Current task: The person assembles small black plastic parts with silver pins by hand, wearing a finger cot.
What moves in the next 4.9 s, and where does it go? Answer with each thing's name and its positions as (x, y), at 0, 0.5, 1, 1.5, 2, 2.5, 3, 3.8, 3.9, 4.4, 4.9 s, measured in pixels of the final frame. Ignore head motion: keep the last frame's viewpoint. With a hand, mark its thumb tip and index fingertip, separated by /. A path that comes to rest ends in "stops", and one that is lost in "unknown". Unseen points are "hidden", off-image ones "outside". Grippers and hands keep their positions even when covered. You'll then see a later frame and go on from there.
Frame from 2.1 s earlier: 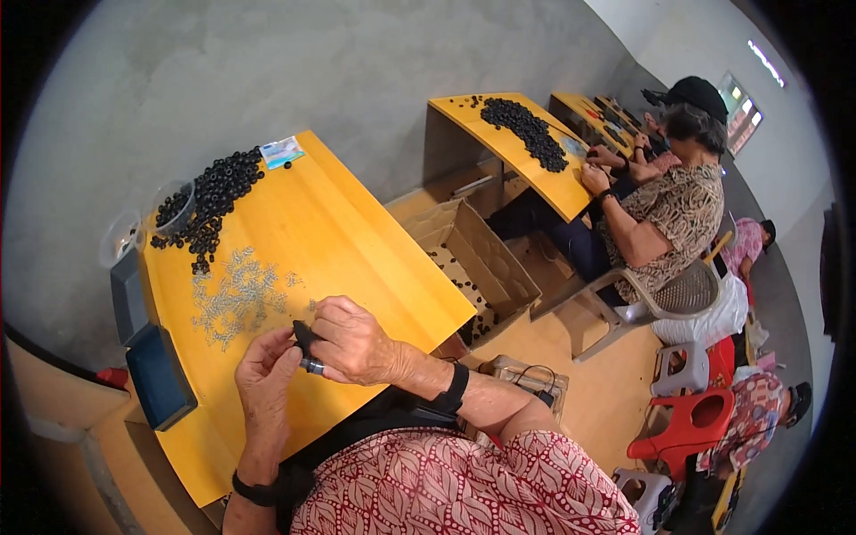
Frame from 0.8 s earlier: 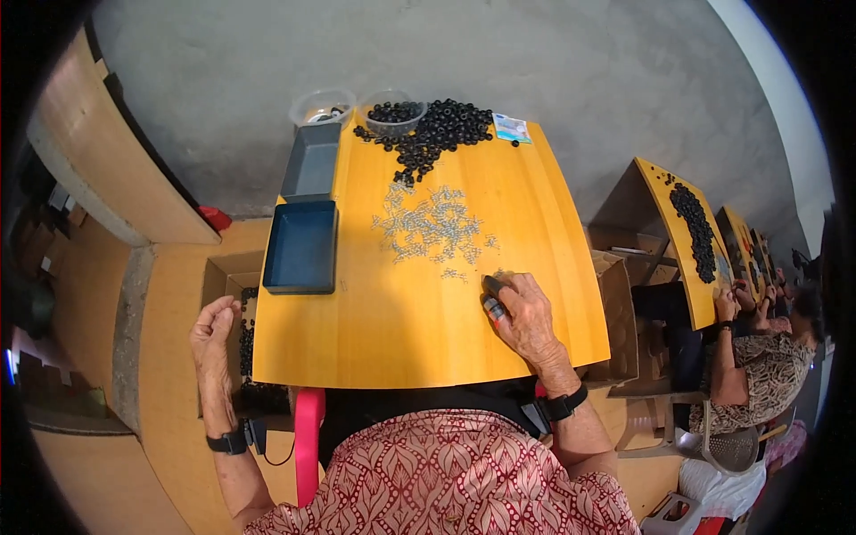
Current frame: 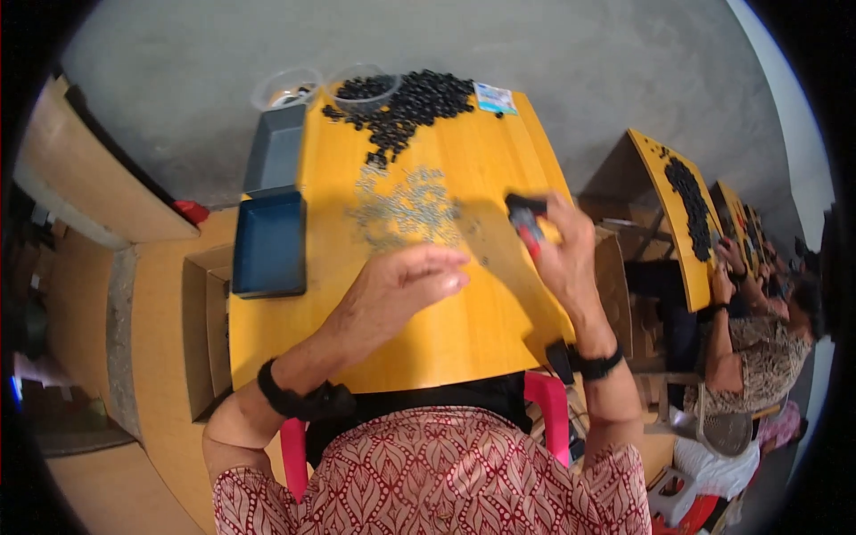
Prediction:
left hand: (456, 278)/(461, 262) (532, 291)/(533, 266) (526, 293)/(526, 285) (494, 258)/(500, 258) unknown
right hand: (521, 223)/(524, 208) (483, 147)/(478, 142) (451, 202)/(456, 192) (526, 208)/(529, 200) (523, 214)/(526, 203) (518, 207)/(527, 205) (446, 279)/(455, 269) (447, 275)/(454, 259) (455, 278)/(459, 264) (457, 267)/(456, 253) (525, 213)/(532, 206)

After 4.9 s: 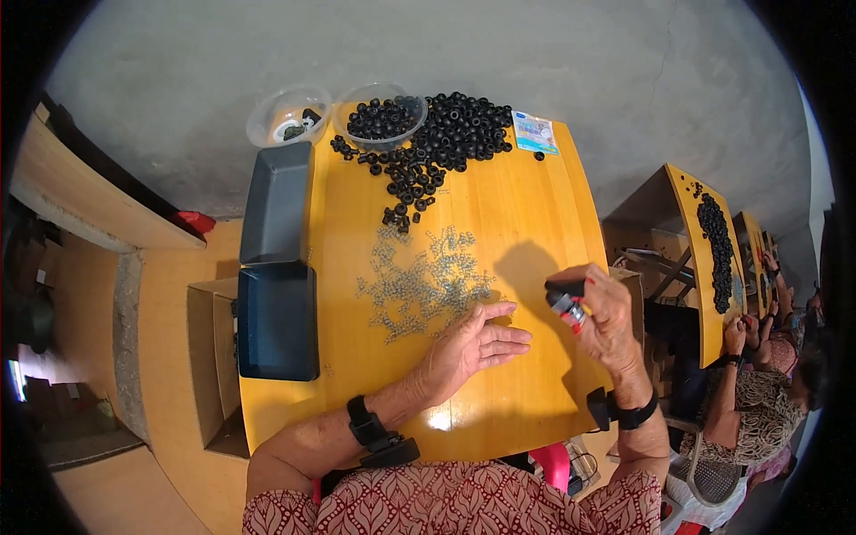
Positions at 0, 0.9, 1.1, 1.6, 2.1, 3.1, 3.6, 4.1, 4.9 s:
round black plastic part: (539, 155) hidden hidden (509, 315) (494, 326) (471, 333) (475, 318) (495, 318) hidden
left hand: (476, 302)/(514, 309) (482, 311)/(509, 321) (487, 311)/(514, 318) (484, 311)/(501, 303) (482, 322)/(493, 314) (465, 335)/(474, 323) (459, 302)/(472, 307) (504, 324)/(505, 339) (471, 353)/(483, 355)
right hand: (558, 305)/(566, 298) (536, 164)/(541, 156) (534, 179)/(540, 173) (510, 327)/(509, 301) (497, 338)/(492, 310) (489, 327)/(494, 292) (487, 334)/(491, 296) (499, 333)/(497, 290) (642, 293)/(641, 289)

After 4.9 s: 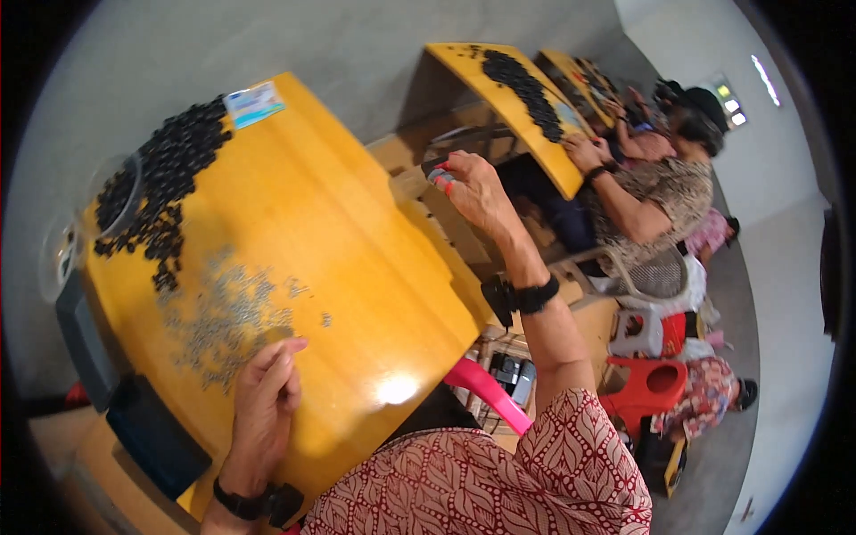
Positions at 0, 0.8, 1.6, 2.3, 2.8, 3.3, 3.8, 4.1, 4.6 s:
round black plastic part: hidden (250, 390) (256, 423) (258, 406) (267, 397) (276, 387) (286, 377) (319, 373) (317, 370)
left hand: (288, 352)/(304, 343) (254, 380)/(264, 365) (263, 422)/(270, 394) (261, 408)/(277, 389) (272, 402)/(285, 388) (263, 391)/(269, 375) (295, 386)/(295, 367) (321, 387)/(316, 358) (320, 384)/(316, 359)
right hand: (437, 173)/(436, 170) (343, 250)/(341, 243) (316, 317)/(304, 309) (318, 352)/(296, 337) (314, 351)/(300, 332) (305, 341)/(291, 325) (318, 359)/(313, 351) (345, 378)/(337, 363) (346, 375)/(329, 355)

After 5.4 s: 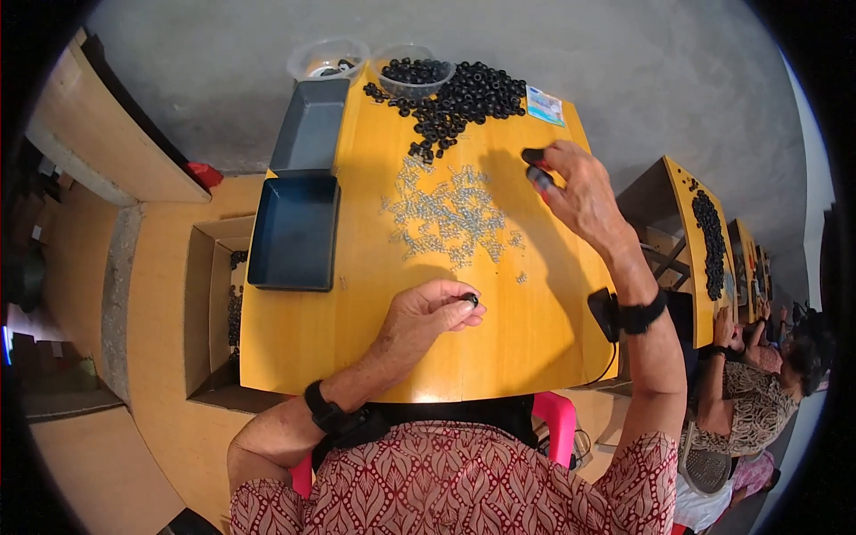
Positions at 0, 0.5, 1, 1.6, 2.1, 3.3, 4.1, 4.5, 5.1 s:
round black plastic part: (469, 298) (463, 291) (462, 290) (454, 281) (453, 284) (487, 307) (484, 309) (486, 312) (496, 324)
small silver pin: (472, 298) hidden hidden hidden hidden (489, 306) hidden hidden hidden
small black plastic cap: hidden hidden hidden (482, 237) (508, 318) (503, 323) (498, 324) (498, 326) (513, 327)
left hand: (466, 304)/(475, 294) (457, 297)/(468, 289) (459, 295)/(468, 290) (448, 285)/(458, 278) (449, 288)/(458, 280) (481, 310)/(489, 300) (484, 322)/(488, 304) (486, 326)/(491, 306) (491, 334)/(500, 317)
right hand: (540, 176)/(543, 166) (447, 162)/(442, 150) (446, 161)/(442, 147) (499, 241)/(506, 222) (515, 328)/(519, 313) (506, 339)/(512, 312) (505, 342)/(513, 324) (504, 344)/(512, 324) (520, 346)/(525, 323)

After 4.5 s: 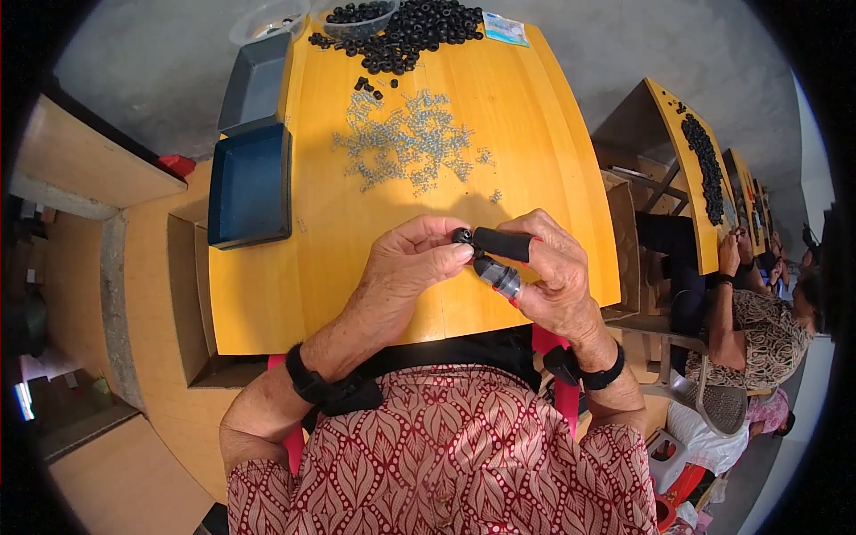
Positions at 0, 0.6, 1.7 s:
round black plastic part: (461, 237) (475, 249) (482, 259)
left hand: (463, 252)/(467, 230) (470, 260)/(479, 242) (480, 268)/(493, 255)
right hand: (487, 272)/(492, 247) (505, 272)/(506, 243) (513, 272)/(505, 251)

